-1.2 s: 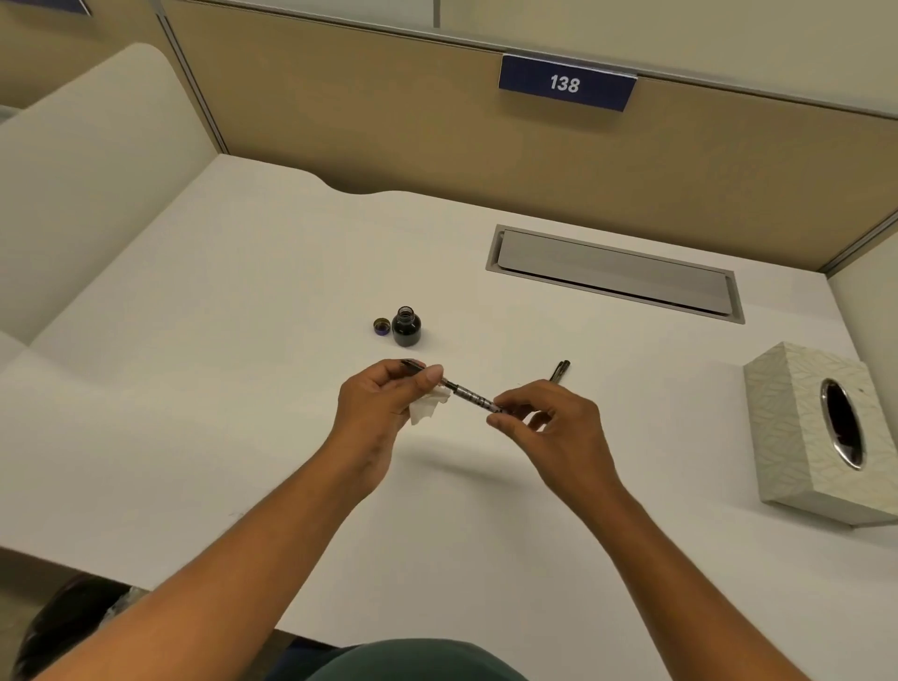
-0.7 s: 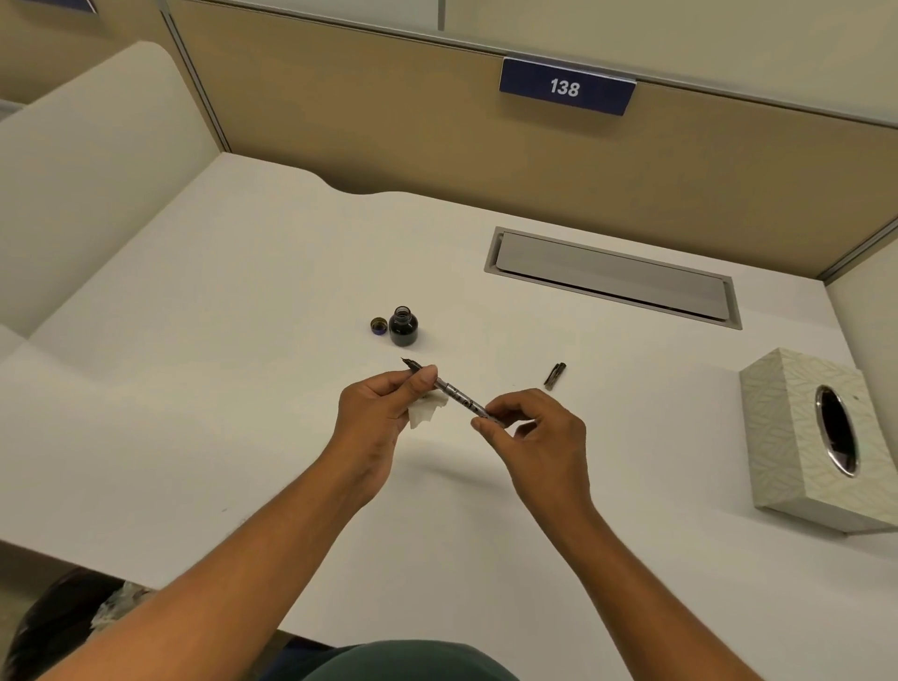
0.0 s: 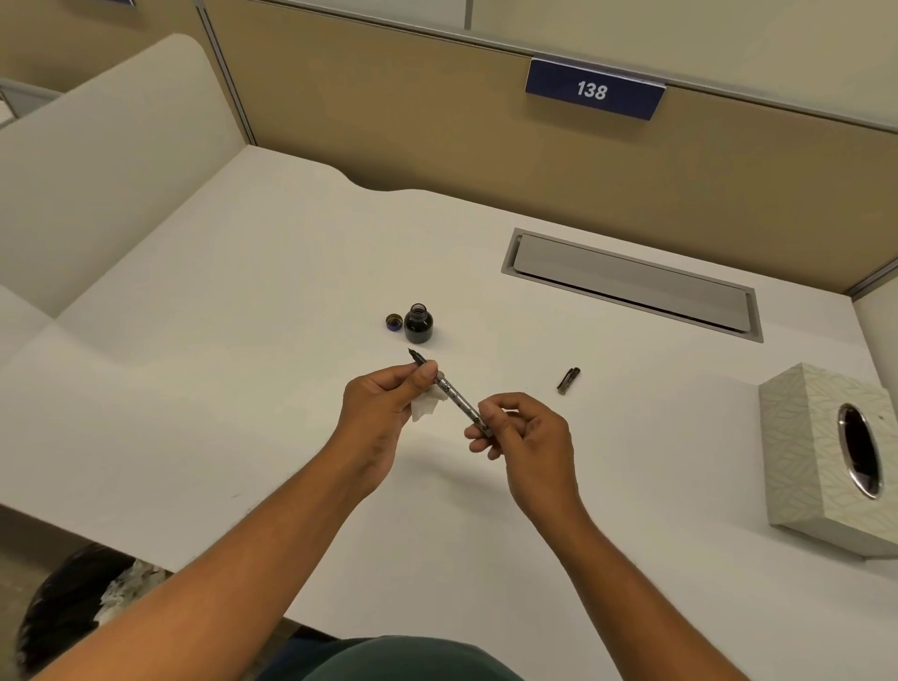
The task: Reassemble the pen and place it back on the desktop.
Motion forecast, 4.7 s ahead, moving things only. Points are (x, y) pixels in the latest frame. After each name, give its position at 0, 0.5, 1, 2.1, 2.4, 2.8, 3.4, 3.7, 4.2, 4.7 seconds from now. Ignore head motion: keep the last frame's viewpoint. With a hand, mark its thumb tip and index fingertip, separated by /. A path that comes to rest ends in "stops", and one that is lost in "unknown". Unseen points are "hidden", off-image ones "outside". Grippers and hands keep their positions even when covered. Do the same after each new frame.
black and silver fountain pen: (450, 392) (446, 386) (445, 382) (450, 379) (450, 378) (449, 380) (453, 383) (459, 386) (464, 389) (512, 366)
crumpled white tissue: (425, 403) (422, 401) (420, 400) (425, 397) (425, 397) (426, 400) (433, 401) (439, 409) (444, 411) (450, 393)
left hand: (433, 367)/(443, 373) (431, 366)/(440, 369) (431, 361)/(439, 366) (435, 358)/(444, 365) (434, 357)/(445, 365) (436, 360)/(446, 369) (445, 365)/(453, 368) (454, 374)/(462, 374) (458, 376)/(464, 375) (449, 387)/(456, 366)
right hand: (487, 405)/(482, 410) (477, 403)/(465, 404) (475, 402)/(476, 421) (482, 411)/(474, 412) (489, 409)/(474, 425) (487, 408)/(476, 419) (485, 412)/(473, 425) (467, 412)/(467, 402) (468, 407)/(469, 397) (514, 375)/(523, 369)

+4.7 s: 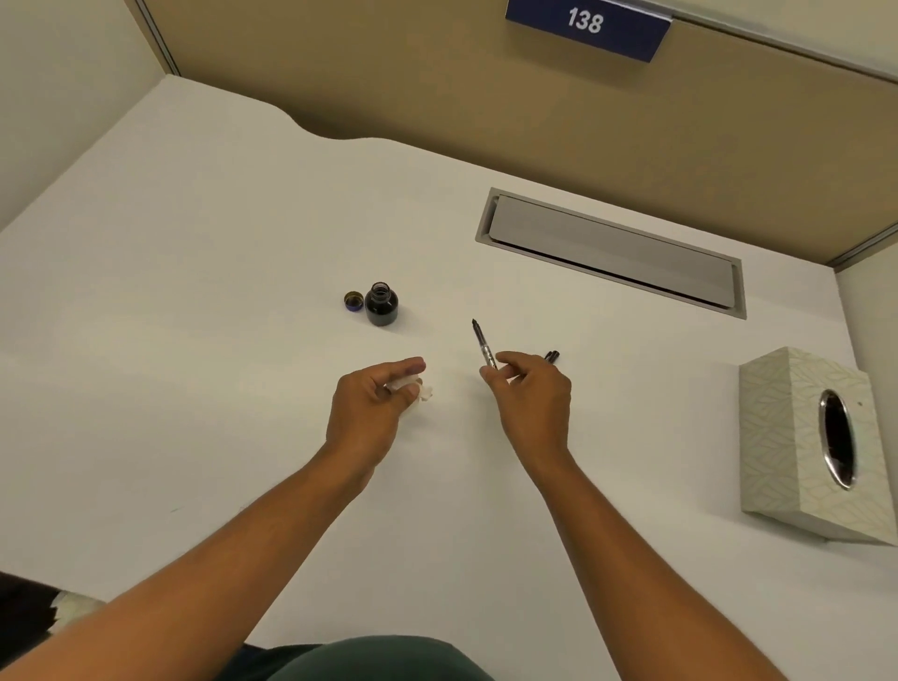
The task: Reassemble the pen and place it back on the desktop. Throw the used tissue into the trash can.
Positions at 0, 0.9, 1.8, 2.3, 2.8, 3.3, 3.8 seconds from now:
crumpled white tissue: (417, 392) (422, 393) (267, 470) (47, 565) outside outside outside
left hand: (415, 384)/(423, 361) (434, 405)/(428, 378) (260, 470)/(268, 451) (43, 565)/(47, 539) outside outside outside
right hand: (489, 367)/(498, 358) (490, 353)/(504, 355) (270, 454)/(269, 448) (57, 560)/(48, 533) outside outside outside

